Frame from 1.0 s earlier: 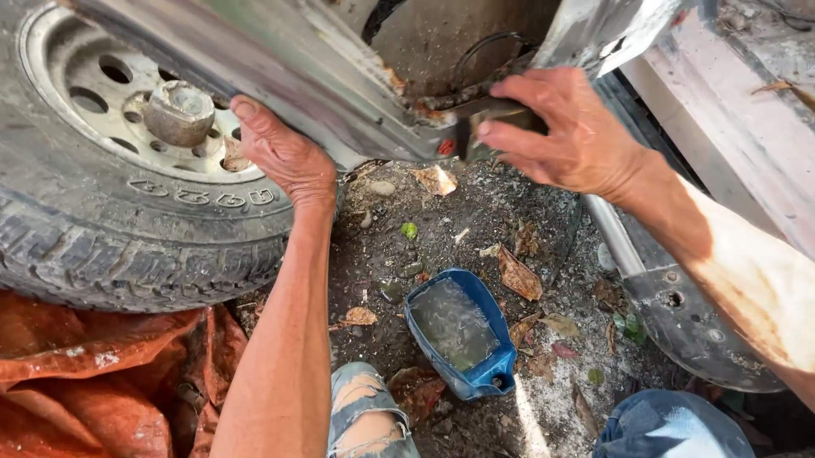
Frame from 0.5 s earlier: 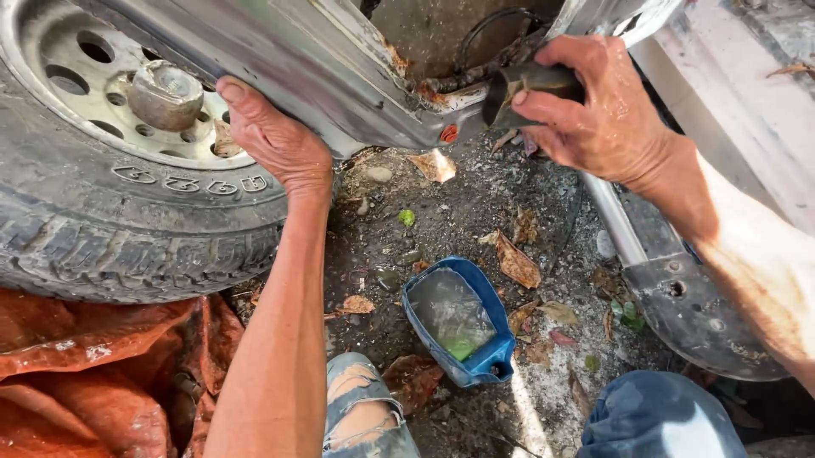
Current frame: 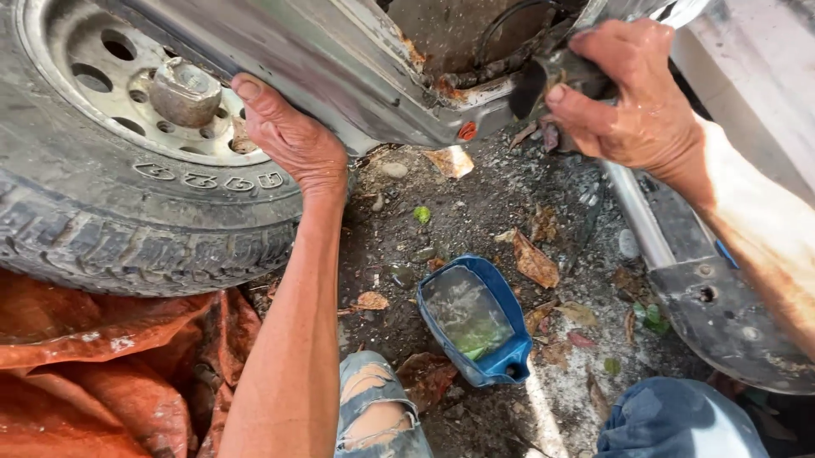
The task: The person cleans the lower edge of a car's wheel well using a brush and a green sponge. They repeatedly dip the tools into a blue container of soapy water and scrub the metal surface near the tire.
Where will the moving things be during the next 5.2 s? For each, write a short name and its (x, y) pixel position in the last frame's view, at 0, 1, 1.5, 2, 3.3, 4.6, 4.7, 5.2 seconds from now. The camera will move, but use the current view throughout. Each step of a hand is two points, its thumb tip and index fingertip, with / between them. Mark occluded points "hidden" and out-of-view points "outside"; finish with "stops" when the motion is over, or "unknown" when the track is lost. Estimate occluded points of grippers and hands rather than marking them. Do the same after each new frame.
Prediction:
yellow-backed grey sandpaper sheet: (555, 81) (526, 90) (483, 71) (579, 87) (536, 237) (484, 271) (476, 273) (450, 265)
dark brown sanding block: hidden hidden hidden hidden hidden (500, 243) (500, 246) (481, 248)
left hand: (247, 90)/(289, 96) (258, 85)/(296, 72) (263, 88)/(295, 81) (268, 84)/(303, 76) (304, 92)/(329, 99) (453, 244)/(424, 248) (461, 247)/(421, 245) (445, 254)/(444, 257)
right hand: (534, 95)/(545, 113) (503, 87)/(521, 84) (453, 96)/(480, 86) (555, 99)/(548, 101) (550, 220)/(541, 198) (506, 233)/(486, 222) (510, 227)/(487, 218) (464, 264)/(479, 231)

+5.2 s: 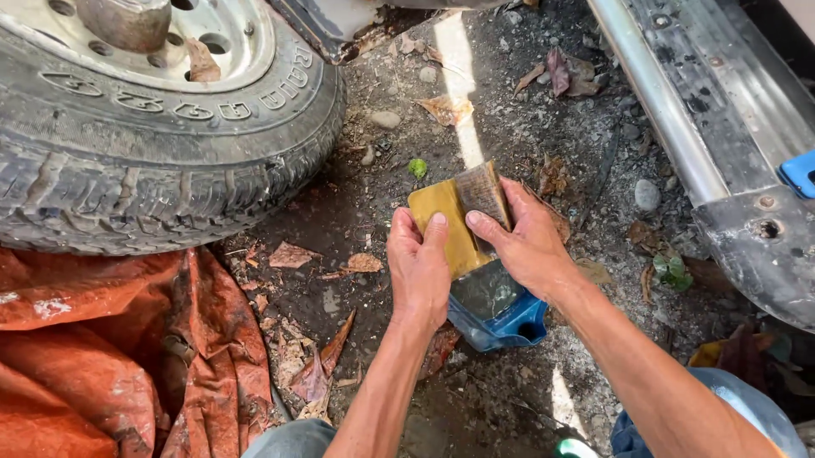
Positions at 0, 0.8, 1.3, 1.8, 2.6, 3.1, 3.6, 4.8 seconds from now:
yellow-backed grey sandpaper sheet: (446, 226) (441, 228) (446, 229) (443, 227) (450, 225) (451, 227) (478, 217) (560, 164)
dark brown sanding block: (483, 204) (494, 208) (493, 209) (478, 220) (489, 213) (486, 218) hidden hidden
left hand: (439, 214)/(437, 219) (436, 212)/(429, 197) (438, 215)/(429, 198) (436, 212)/(431, 201) (438, 211)/(427, 201) (437, 209)/(439, 209) (475, 235)/(467, 212) (495, 214)/(502, 235)
right hand: (463, 221)/(480, 185) (478, 233)/(484, 195) (479, 227)/(487, 186) (482, 234)/(499, 186) (471, 226)/(495, 190) (466, 228)/(485, 195) (495, 200)/(485, 182) (596, 158)/(559, 153)

